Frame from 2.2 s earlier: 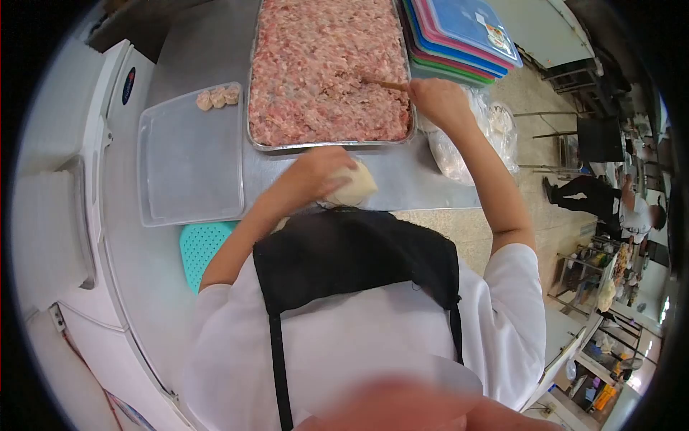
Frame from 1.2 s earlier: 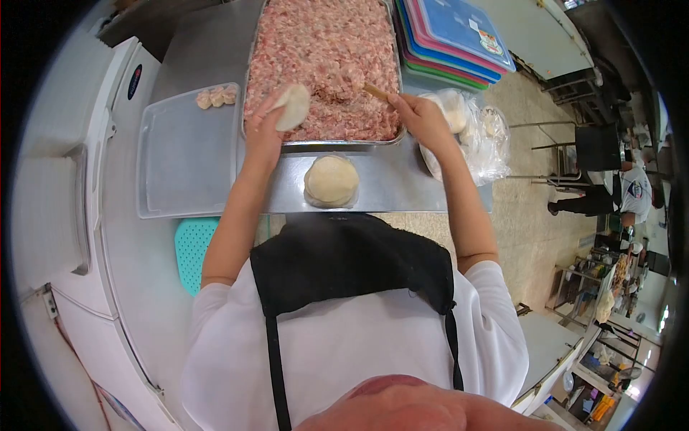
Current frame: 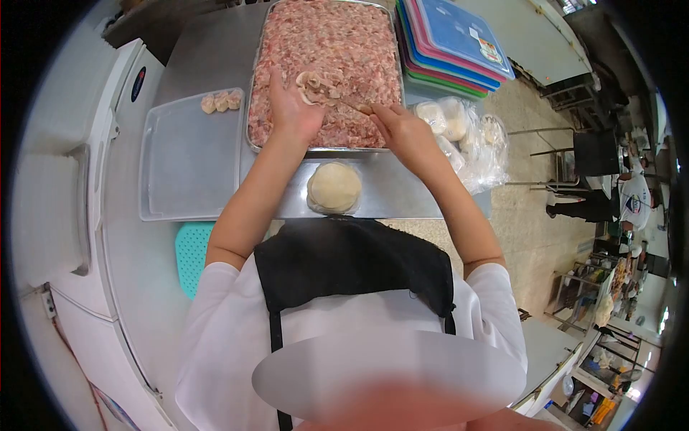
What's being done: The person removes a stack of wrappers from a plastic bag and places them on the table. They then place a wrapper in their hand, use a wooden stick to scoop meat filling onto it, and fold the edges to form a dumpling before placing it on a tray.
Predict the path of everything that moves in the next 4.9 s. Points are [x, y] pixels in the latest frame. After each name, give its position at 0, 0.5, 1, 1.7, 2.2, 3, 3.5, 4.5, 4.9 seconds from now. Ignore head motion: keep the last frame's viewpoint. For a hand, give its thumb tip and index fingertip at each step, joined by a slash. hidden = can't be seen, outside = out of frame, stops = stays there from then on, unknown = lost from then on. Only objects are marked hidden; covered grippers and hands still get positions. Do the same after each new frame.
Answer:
wooden spreading stick: [355, 105] [376, 84] [369, 99] [379, 129] [344, 139] [370, 102] [410, 110] [419, 93] [412, 108]
round dumpling wrapper: [310, 86] [301, 77] [321, 91] [325, 104] [291, 107] [322, 96] [345, 106] [350, 102] [347, 113]
left hand: [270, 69]/[308, 64] [275, 58]/[303, 57] [340, 105]/[339, 81] [346, 131]/[351, 113] [314, 135]/[321, 111] [346, 119]/[339, 98] [373, 118]/[362, 102] [396, 119]/[379, 91] [383, 125]/[370, 102]
right hand: [380, 119]/[377, 109] [393, 99]/[389, 93] [400, 113]/[396, 101] [409, 152]/[411, 137] [367, 162]/[370, 148] [405, 120]/[403, 104] [441, 123]/[435, 112] [452, 108]/[443, 97] [451, 120]/[443, 110]

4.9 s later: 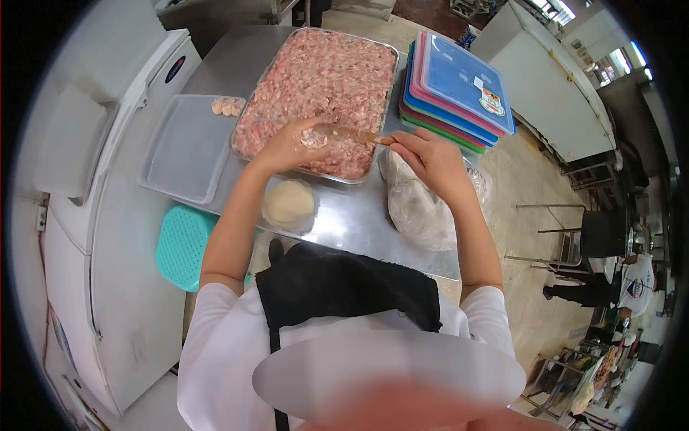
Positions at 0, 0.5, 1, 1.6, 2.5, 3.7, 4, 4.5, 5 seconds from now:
wooden spreading stick: [356, 135] [283, 143] [318, 157] [361, 184] [376, 140] [349, 227] [336, 220] [393, 270] [354, 165]
round dumpling wrapper: [313, 137] [273, 132] [207, 109] [216, 104] [210, 105] stops
left hand: [330, 150]/[325, 126] [273, 146]/[272, 132] [201, 114]/[197, 101] [219, 108]/[215, 78] [296, 217]/[305, 193] [281, 213]/[293, 208] [280, 211]/[290, 208] [283, 208]/[292, 206] [288, 189]/[289, 188]
right hand: [394, 151]/[392, 141] [317, 160]/[319, 149] [325, 174]/[328, 167] [346, 223]/[352, 213] [402, 156]/[403, 151] [368, 256]/[373, 249] [356, 254]/[363, 243] [373, 288]/[369, 288] [380, 194]/[379, 184]

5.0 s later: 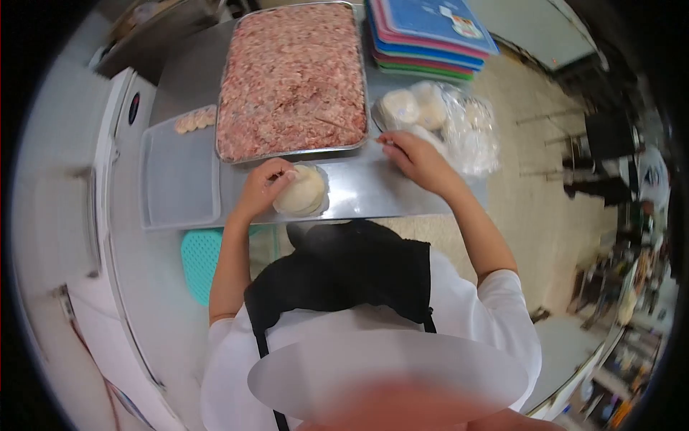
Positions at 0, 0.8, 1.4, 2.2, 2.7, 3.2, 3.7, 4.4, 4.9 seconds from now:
wooden spreading stick: [350, 129] [330, 106] [315, 105] [276, 109] [298, 113] [292, 119] [294, 126] [294, 125] [284, 113]
round dumpling wrapper: [298, 186] [228, 116] [253, 99] [244, 106] [252, 117] [271, 115] [262, 120] [256, 126] [244, 121]
left hand: [291, 176]/[292, 175] [212, 116]/[215, 105] [238, 92]/[249, 84] [209, 93]/[248, 82] [279, 122]/[270, 80] [290, 125]/[282, 112] [286, 135]/[285, 111] [279, 137]/[275, 110] [267, 130]/[259, 106]
right hand: [387, 150]/[383, 141] [350, 110]/[354, 113] [322, 111]/[326, 118] [313, 118]/[313, 108] [331, 121]/[332, 115] [338, 127]/[331, 116] [327, 140]/[327, 133] [331, 135]/[330, 125] [325, 116]/[324, 102]

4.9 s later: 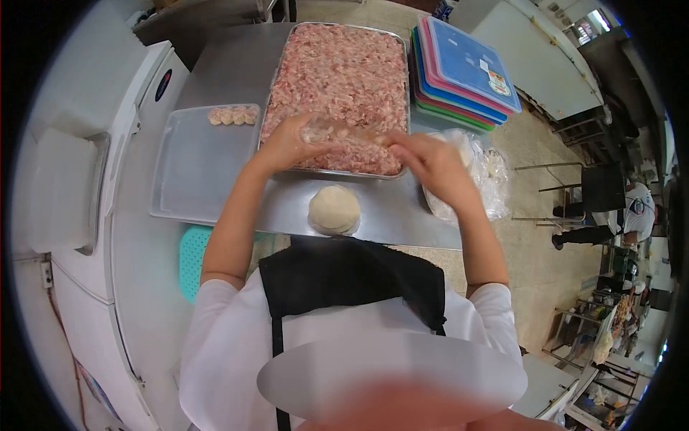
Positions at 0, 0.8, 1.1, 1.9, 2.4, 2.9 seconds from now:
wooden spreading stick: [357, 137] [382, 134] [383, 134] [400, 107] [391, 109] [405, 102]
round dumpling wrapper: [315, 133] [198, 122] [205, 117] stops
left hand: [333, 148]/[326, 122] [205, 124]/[185, 111] [209, 119]/[194, 100] [298, 269]/[301, 261] [296, 271]/[298, 256] [272, 272]/[273, 252]
right hand: [397, 150]/[394, 137] [395, 152]/[395, 146] [396, 156]/[395, 150] [424, 113]/[428, 114] [413, 116]/[417, 119] [427, 109]/[434, 112]

